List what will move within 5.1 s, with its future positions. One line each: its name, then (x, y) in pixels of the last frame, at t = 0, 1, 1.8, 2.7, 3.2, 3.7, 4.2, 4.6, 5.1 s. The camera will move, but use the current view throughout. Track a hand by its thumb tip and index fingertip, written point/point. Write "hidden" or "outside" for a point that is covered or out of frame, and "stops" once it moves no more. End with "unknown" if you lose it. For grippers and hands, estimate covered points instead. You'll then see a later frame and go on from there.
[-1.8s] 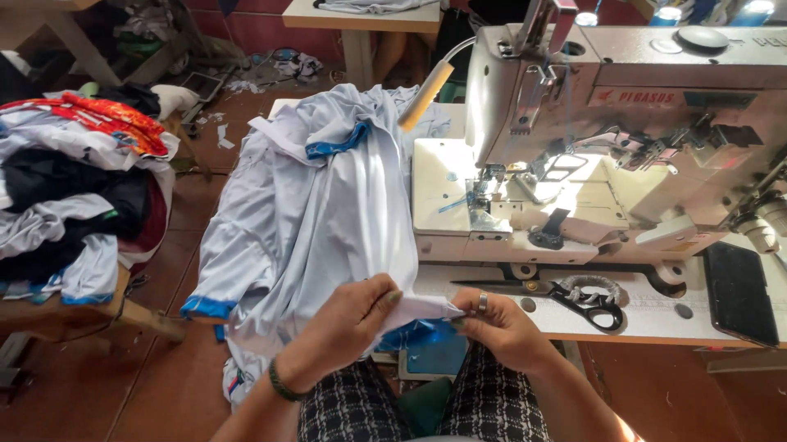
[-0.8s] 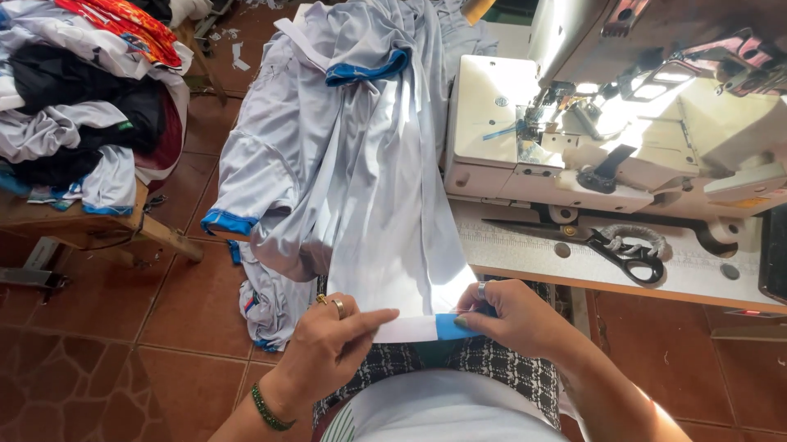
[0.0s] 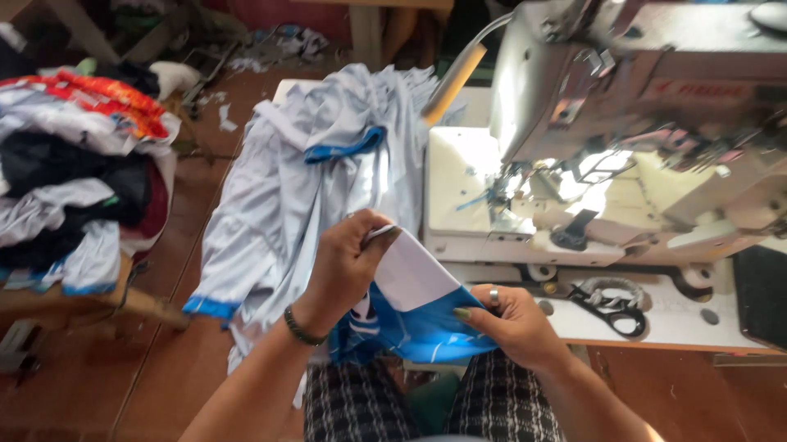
white and blue jersey: (369, 233) (407, 204) (410, 210) (374, 212) (400, 221) (410, 223) (414, 207) (423, 204) (415, 196)
left hand: (394, 229)/(391, 233) (480, 168)/(467, 166) (474, 174)/(468, 156) (473, 279)/(470, 275) (451, 200)/(503, 213) (436, 212)/(497, 200) (451, 224)/(481, 215) (449, 224)/(486, 196) (447, 205)/(479, 178)
right hand: (458, 314)/(467, 328) (502, 267)/(489, 269) (499, 259)/(506, 284) (536, 232)/(535, 209) (512, 215)/(500, 209) (500, 240)/(524, 253) (504, 290)/(499, 279) (513, 280)/(500, 267) (510, 254)/(502, 238)

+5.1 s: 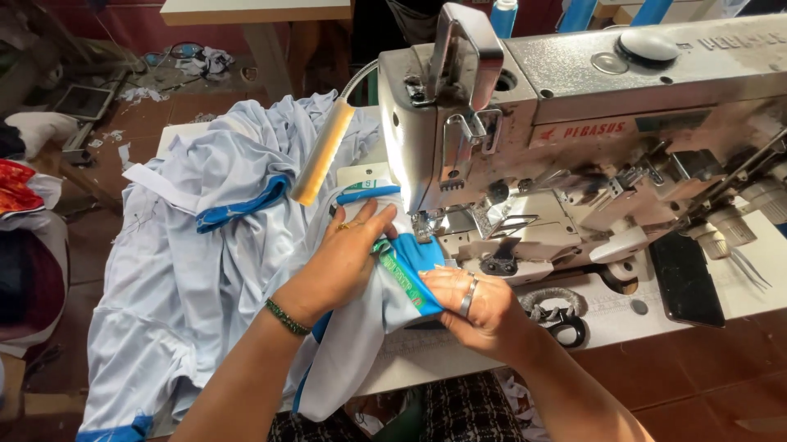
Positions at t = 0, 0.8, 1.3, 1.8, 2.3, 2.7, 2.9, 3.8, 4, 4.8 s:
white and blue jersey: (322, 252) (308, 292) (335, 266) (334, 263) (331, 267) (296, 289) (264, 313) outside (276, 396) (329, 281)
left hand: (366, 248)/(396, 212) (376, 382)/(414, 385) (406, 281)/(410, 271) (405, 246)/(405, 204) (386, 203)/(389, 174) (266, 364)/(281, 346) outside/(19, 333) unknown
right hand: (434, 307)/(422, 291) (425, 333)/(410, 333) (439, 413)/(424, 404) (446, 344)/(424, 334) (432, 281)/(411, 279) (446, 288)/(410, 293) (442, 288)/(411, 282) (391, 434)/(378, 440) outside (443, 375)/(423, 357)

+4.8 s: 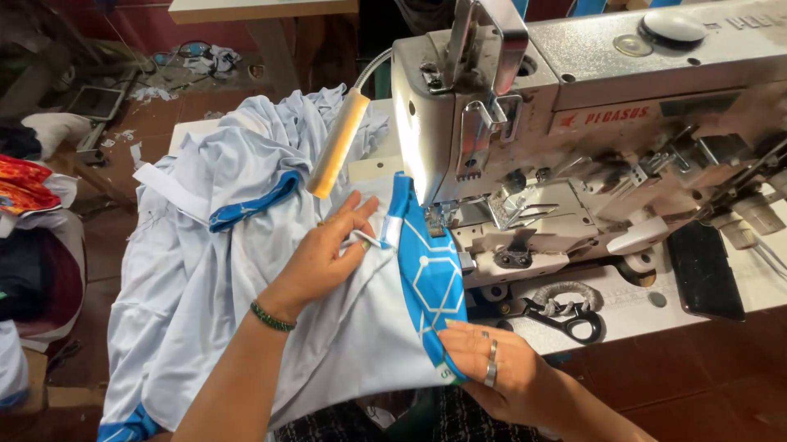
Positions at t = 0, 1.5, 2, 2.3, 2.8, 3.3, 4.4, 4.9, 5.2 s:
white and blue jersey: (338, 276) (281, 317) (296, 346) (324, 299) (331, 277) (322, 281) (312, 294) (336, 271) (337, 260)
left hand: (359, 243)/(370, 240) outside outside (357, 348)/(356, 350) (382, 293)/(376, 289) (375, 250)/(377, 242) outside/(429, 435) (400, 267)/(395, 251) (392, 235)/(386, 214)
right hand: (455, 370)/(435, 351) (437, 294)/(416, 301) (422, 434)/(422, 441) outside/(425, 427) (444, 396)/(431, 373) (433, 315)/(421, 305) (442, 433)/(428, 429) (446, 379)/(430, 370) (448, 331)/(427, 325)

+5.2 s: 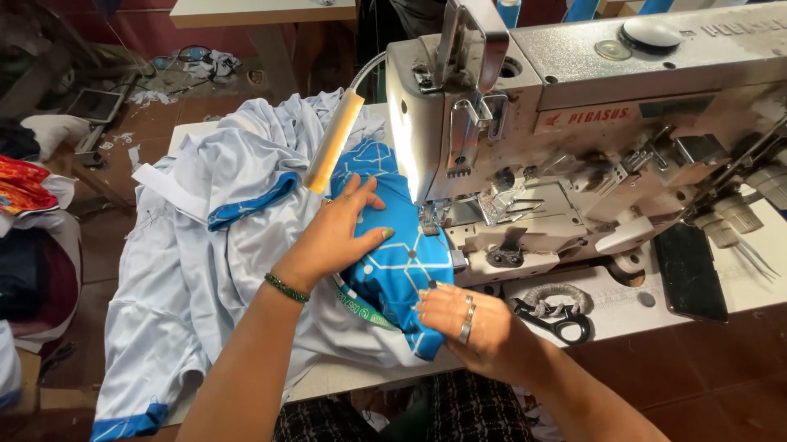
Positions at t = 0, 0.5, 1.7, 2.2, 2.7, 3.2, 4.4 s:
white and blue jersey: (332, 252) (321, 250) (278, 353) (330, 278) (337, 267) (327, 252) (335, 278)
left hand: (386, 229)/(381, 210) (328, 258)/(328, 246) (96, 429)/(86, 431) (371, 274)/(383, 265) (377, 237)/(385, 234) (368, 201)/(373, 194) (402, 285)/(404, 268)
right hand: (438, 321)/(418, 314) (427, 283)/(411, 278) (411, 366)/(408, 356) (449, 411)/(431, 403) (444, 350)/(431, 339) (417, 289)/(410, 281) outside/(423, 423)

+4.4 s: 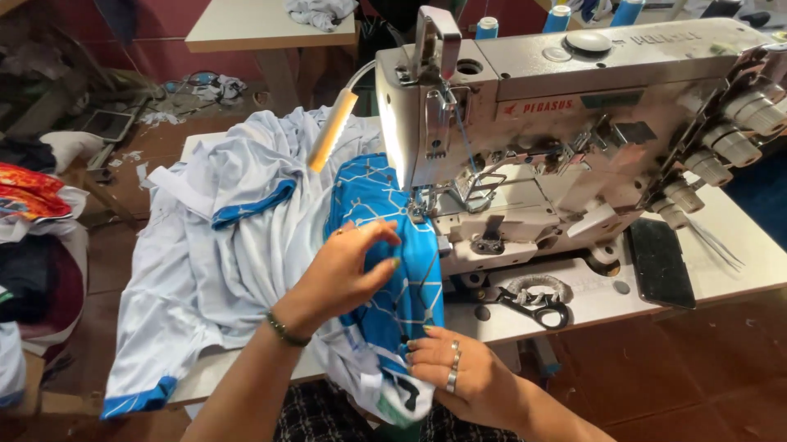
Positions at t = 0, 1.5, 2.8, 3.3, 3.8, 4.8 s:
white and blue jersey: (332, 252) (313, 252) (318, 285) (328, 256) (321, 236) (313, 270)
left hand: (392, 262)/(394, 247) (302, 291)/(303, 259) (357, 273)/(351, 268) (374, 235)/(365, 234) (364, 198)/(360, 196) (410, 390)/(427, 376)
right hand: (427, 390)/(410, 379) (413, 267)/(398, 269) (420, 398)/(408, 389) (422, 342)/(408, 338) (411, 281)/(404, 274) (428, 409)/(416, 399)

